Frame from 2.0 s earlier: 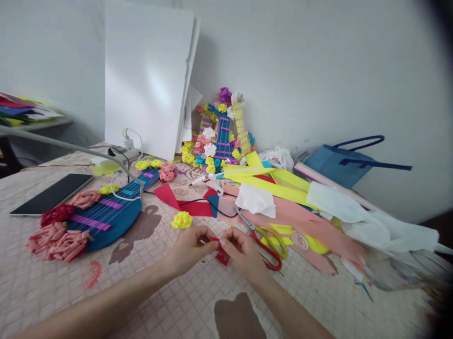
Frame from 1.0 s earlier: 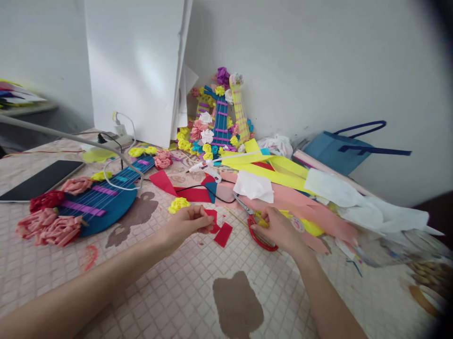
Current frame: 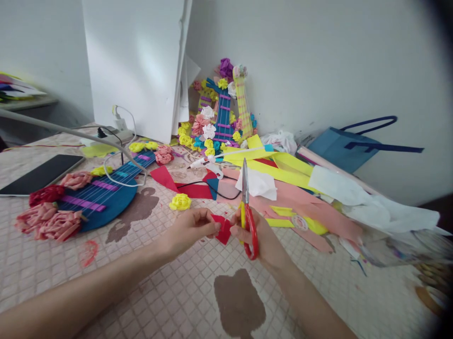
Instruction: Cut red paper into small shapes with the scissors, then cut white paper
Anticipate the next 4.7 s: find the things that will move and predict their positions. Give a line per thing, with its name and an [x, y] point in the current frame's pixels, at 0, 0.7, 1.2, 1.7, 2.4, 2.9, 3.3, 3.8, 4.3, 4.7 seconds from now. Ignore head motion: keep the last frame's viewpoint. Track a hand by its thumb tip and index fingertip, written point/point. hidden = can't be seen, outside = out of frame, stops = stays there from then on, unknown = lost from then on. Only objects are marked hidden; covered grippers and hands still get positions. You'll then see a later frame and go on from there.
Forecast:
red and yellow handled scissors: [246, 207] [242, 212] [241, 212] [238, 211] [236, 214] [236, 222] [227, 230] [245, 215] [251, 215] [246, 218]
small folded red paper piece: [218, 222] [221, 229] [221, 228] [220, 228] [219, 224] [210, 206] [203, 196] [223, 226] stops
left hand: [223, 225]/[216, 230] [222, 223]/[215, 229] [223, 228]/[217, 231] [221, 228]/[217, 231] [221, 224]/[216, 227] [213, 205]/[207, 211] [206, 195]/[200, 202] [227, 229]/[222, 226] [209, 231]/[215, 234] [221, 223]/[218, 224]
right hand: [229, 229]/[237, 218] [225, 226]/[229, 223] [224, 227]/[229, 225] [220, 226]/[228, 224] [216, 229]/[226, 225] [229, 227]/[222, 230] [218, 241]/[220, 242] [222, 231]/[234, 223] [230, 225]/[234, 223] [224, 234]/[234, 223]

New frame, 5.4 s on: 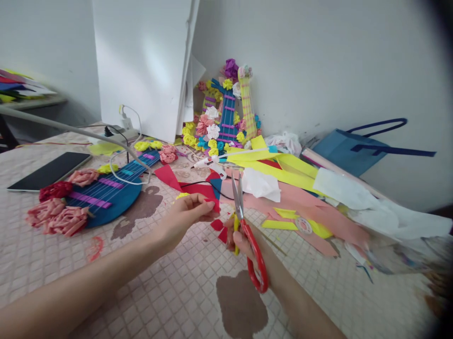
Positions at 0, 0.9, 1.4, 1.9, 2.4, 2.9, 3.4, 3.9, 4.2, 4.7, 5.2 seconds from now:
red and yellow handled scissors: [243, 223] [230, 228] [224, 230] [224, 230] [223, 230] [223, 230] [239, 218] [248, 215] [248, 214] [243, 216] [245, 217]
small folded red paper piece: [212, 204] [201, 190] [200, 190] [200, 190] [200, 188] [201, 189] [215, 211] [223, 229] [225, 229] [223, 229] [220, 223]
left hand: [216, 203]/[208, 208] [203, 187]/[198, 194] [204, 187]/[197, 195] [204, 186]/[197, 195] [204, 186]/[197, 195] [204, 187]/[196, 194] [219, 210]/[214, 216] [228, 235]/[223, 237] [227, 234]/[225, 232] [225, 235]/[219, 234] [225, 223]/[216, 227]

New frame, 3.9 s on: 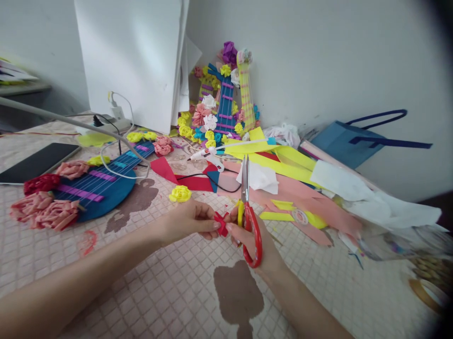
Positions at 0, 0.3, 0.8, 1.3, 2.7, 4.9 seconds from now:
red and yellow handled scissors: [246, 207] [246, 206] [240, 208] [243, 209] [230, 228] [230, 229]
small folded red paper piece: [221, 221] [222, 221] [220, 221] [218, 215] [201, 189] [200, 191]
left hand: [226, 227]/[220, 229] [225, 226]/[223, 224] [222, 227]/[216, 226] [222, 215]/[213, 219] [204, 194]/[197, 196] [203, 197]/[198, 198]
right hand: [226, 225]/[232, 219] [227, 222]/[234, 218] [222, 222]/[229, 221] [227, 218]/[230, 220] [222, 238]/[228, 243] [222, 240]/[226, 244]

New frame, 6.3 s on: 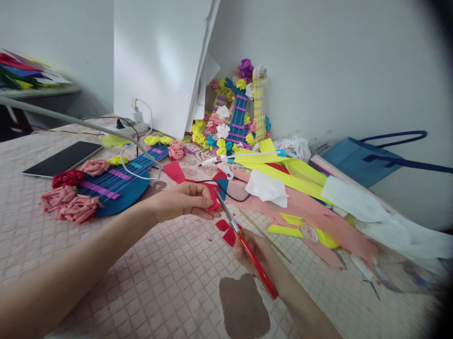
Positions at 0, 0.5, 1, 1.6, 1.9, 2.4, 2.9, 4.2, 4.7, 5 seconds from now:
red and yellow handled scissors: [239, 237] [257, 220] [257, 219] [260, 218] [261, 218] [261, 217] [260, 218] [254, 219] [258, 218] [259, 217]
small folded red paper piece: [213, 199] [230, 231] stops
left hand: [217, 203]/[209, 204] [234, 232]/[226, 235] [235, 234]/[230, 232] [233, 230]/[231, 226] [229, 231]/[232, 235] [231, 242]/[234, 243] [237, 243]/[233, 243] [236, 245]/[230, 234] [238, 241]/[231, 240] [239, 237]/[231, 240]
right hand: [233, 239]/[243, 251] [235, 239]/[241, 234] [236, 238]/[241, 235] [239, 233]/[245, 232] [240, 232]/[246, 232] [239, 231]/[246, 231] stops

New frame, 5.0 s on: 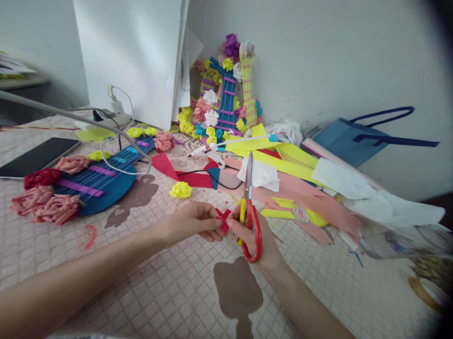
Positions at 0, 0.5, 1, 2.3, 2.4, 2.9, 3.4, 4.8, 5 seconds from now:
left hand: [228, 223]/[222, 227] [228, 223]/[219, 226] [230, 225]/[221, 227] [230, 233]/[227, 236] [231, 237]/[229, 239] [228, 241]/[228, 235] [229, 213]/[222, 227] [226, 225]/[221, 223] [224, 231]/[221, 226]

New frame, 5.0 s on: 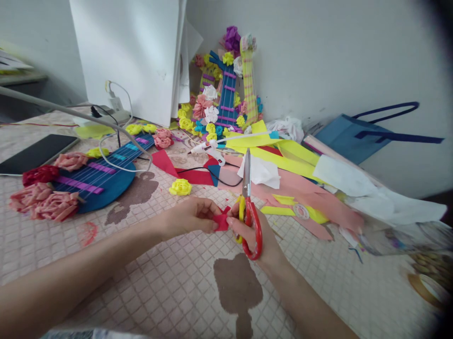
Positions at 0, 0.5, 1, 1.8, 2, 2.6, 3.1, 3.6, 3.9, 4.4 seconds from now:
red and yellow handled scissors: [248, 201] [246, 200] [243, 205] [227, 217] [227, 217] [227, 217] [229, 216] stops
small folded red paper piece: [222, 219] [222, 216] [213, 194] [204, 179] stops
left hand: [224, 228]/[221, 223] [225, 215]/[218, 219] [215, 192]/[208, 197] [206, 179]/[197, 186] [205, 179]/[196, 186] [206, 178]/[196, 185] [206, 178]/[197, 184] [204, 177]/[196, 182] stops
right hand: [226, 218]/[232, 217] [224, 217]/[231, 214] [238, 209]/[234, 224] [215, 228]/[224, 232] [216, 228]/[226, 231] [218, 223]/[224, 233] [218, 226]/[230, 233] [218, 223]/[233, 233] [219, 223]/[231, 233] [222, 227]/[229, 232]

